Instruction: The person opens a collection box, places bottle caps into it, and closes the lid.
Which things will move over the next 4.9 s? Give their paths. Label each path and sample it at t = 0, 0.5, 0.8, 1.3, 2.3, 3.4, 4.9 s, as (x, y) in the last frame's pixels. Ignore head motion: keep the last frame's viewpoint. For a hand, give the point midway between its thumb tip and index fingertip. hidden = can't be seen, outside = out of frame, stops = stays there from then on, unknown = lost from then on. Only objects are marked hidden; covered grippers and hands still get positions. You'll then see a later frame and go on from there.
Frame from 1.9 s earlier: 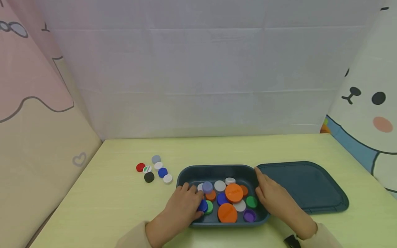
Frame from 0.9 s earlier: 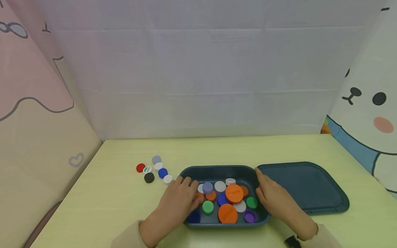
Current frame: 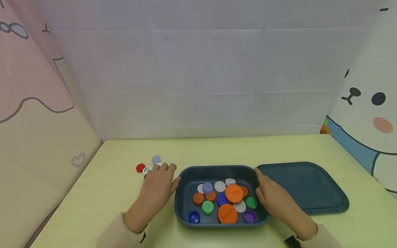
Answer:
white bottle cap: (169, 179) (169, 179) (169, 179) (169, 179) (170, 180) (179, 172) (204, 205)
left hand: (176, 176) (168, 178) (167, 180) (167, 180) (165, 180) (176, 176) (202, 205)

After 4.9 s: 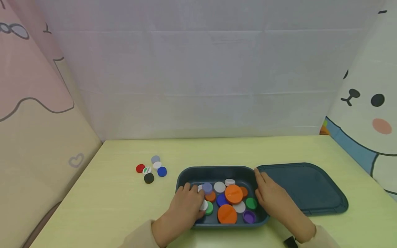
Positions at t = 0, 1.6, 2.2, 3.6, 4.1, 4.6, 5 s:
black bottle cap: (149, 178) (149, 178) (149, 178) (153, 177) (157, 173) (168, 171) (180, 174)
left hand: (202, 205) (166, 176) (149, 177) (150, 180) (154, 177) (165, 177) (177, 178)

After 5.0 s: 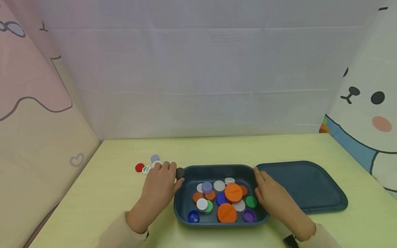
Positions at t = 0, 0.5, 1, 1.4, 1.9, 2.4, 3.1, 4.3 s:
black bottle cap: (180, 173) (189, 179) (194, 184) (194, 186) stops
left hand: (177, 177) (186, 182) (190, 186) (189, 189) (186, 189) (189, 185) (176, 172) (159, 173)

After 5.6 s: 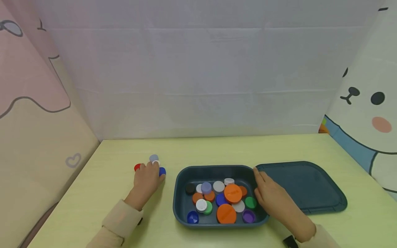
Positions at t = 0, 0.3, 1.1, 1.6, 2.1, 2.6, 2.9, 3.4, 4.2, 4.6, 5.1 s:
blue bottle cap: (162, 172) (163, 171) (172, 167) (183, 176) (190, 186) (191, 193) (191, 195) (188, 200) (184, 202) stops
left hand: (159, 174) (160, 173) (168, 172) (180, 180) (187, 189) (189, 195) (189, 196) (189, 198) (184, 186) (174, 176) (156, 171)

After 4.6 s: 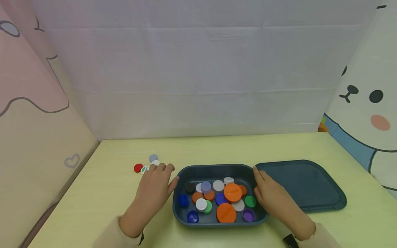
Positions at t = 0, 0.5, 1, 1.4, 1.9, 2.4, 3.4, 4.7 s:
white bottle cap with green logo: (145, 169) (145, 169) (145, 169) (145, 169) (147, 170) (147, 171) (156, 164) (203, 197)
left hand: (174, 175) (156, 171) (144, 172) (142, 173) (143, 174) (143, 175) (155, 167) (201, 197)

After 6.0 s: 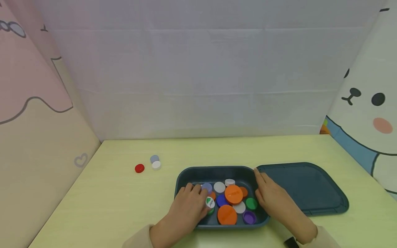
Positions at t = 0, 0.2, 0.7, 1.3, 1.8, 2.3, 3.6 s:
left hand: (207, 203) (204, 201) (185, 184) (164, 172) (155, 172) (154, 171) (156, 169)

